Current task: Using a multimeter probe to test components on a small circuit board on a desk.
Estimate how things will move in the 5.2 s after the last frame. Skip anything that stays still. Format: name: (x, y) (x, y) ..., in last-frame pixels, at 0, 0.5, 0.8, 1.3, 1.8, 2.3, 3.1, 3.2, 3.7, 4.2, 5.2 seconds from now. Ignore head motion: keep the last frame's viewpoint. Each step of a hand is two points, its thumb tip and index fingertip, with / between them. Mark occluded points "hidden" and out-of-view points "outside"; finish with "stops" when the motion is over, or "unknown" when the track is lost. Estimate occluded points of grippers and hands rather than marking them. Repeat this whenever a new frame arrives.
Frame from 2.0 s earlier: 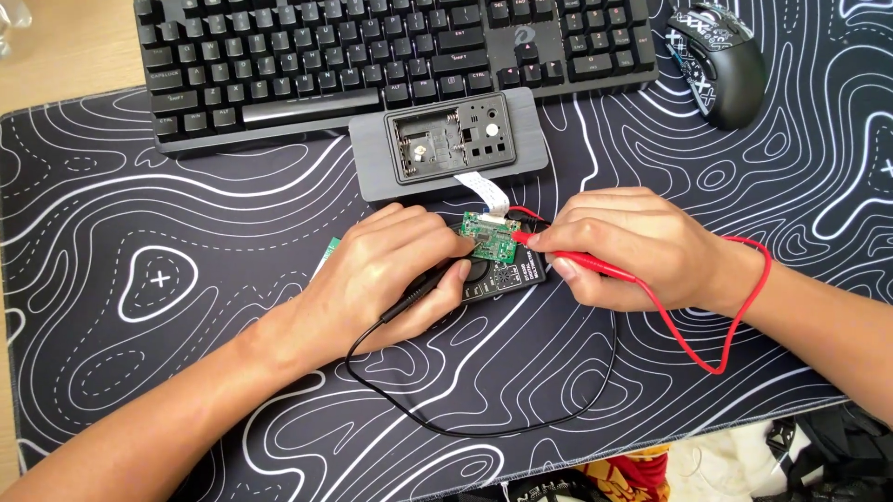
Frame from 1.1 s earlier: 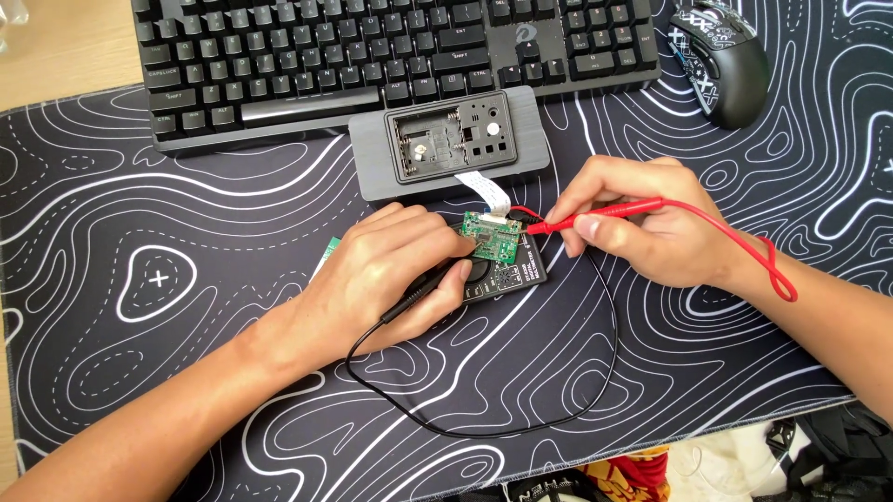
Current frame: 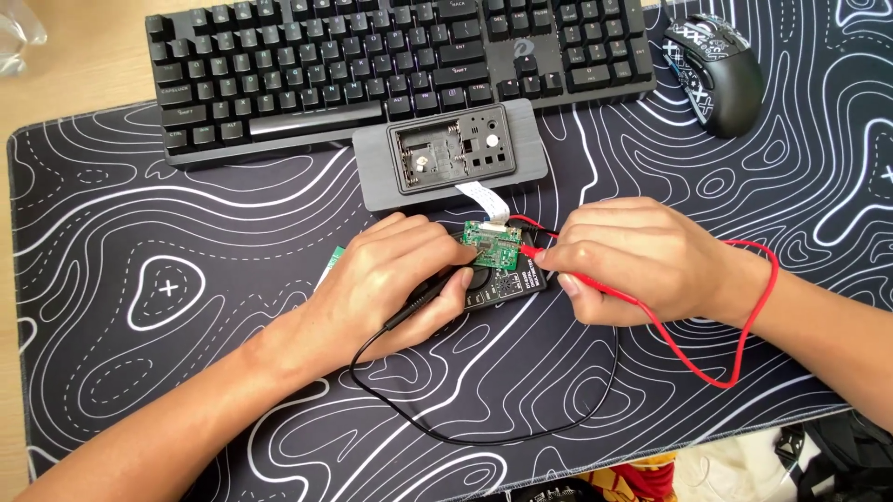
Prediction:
red multimeter probe: (575, 275) (582, 269) (593, 242) (579, 232) (591, 226) (592, 227) (579, 232) (579, 231) (594, 227) (560, 232) (567, 232)
right hand: (562, 269)/(544, 267) (564, 265)/(554, 267) (570, 235)/(554, 243) (557, 230)/(536, 233) (569, 226)/(548, 231) (573, 230)/(554, 228) (560, 237)/(538, 230) (561, 236)/(536, 229) (574, 232)/(555, 230) (541, 245)/(516, 233) (550, 235)/(523, 233)

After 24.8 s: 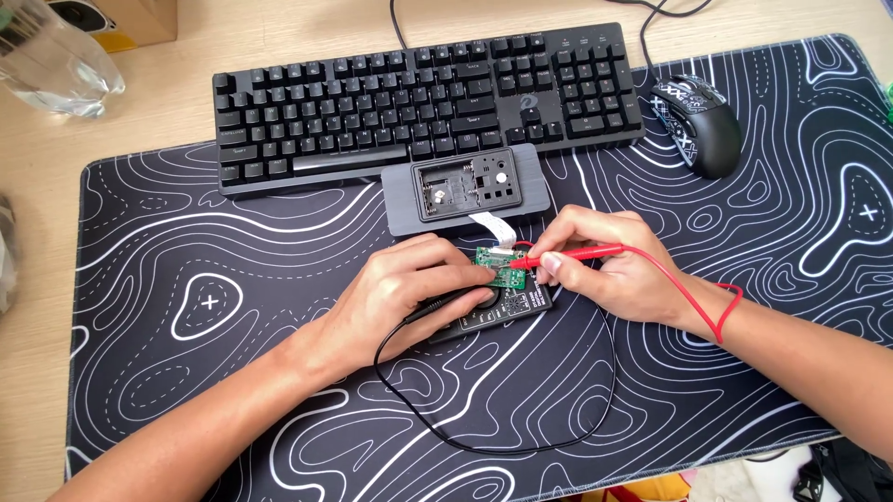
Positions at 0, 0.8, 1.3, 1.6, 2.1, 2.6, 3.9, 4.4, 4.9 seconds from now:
left hand: (485, 291)/(496, 282) (483, 288)/(497, 283) (486, 290)/(492, 287) (485, 290)/(491, 290) (481, 289)/(486, 290) (483, 289)/(487, 290) (481, 292)/(479, 289) stops

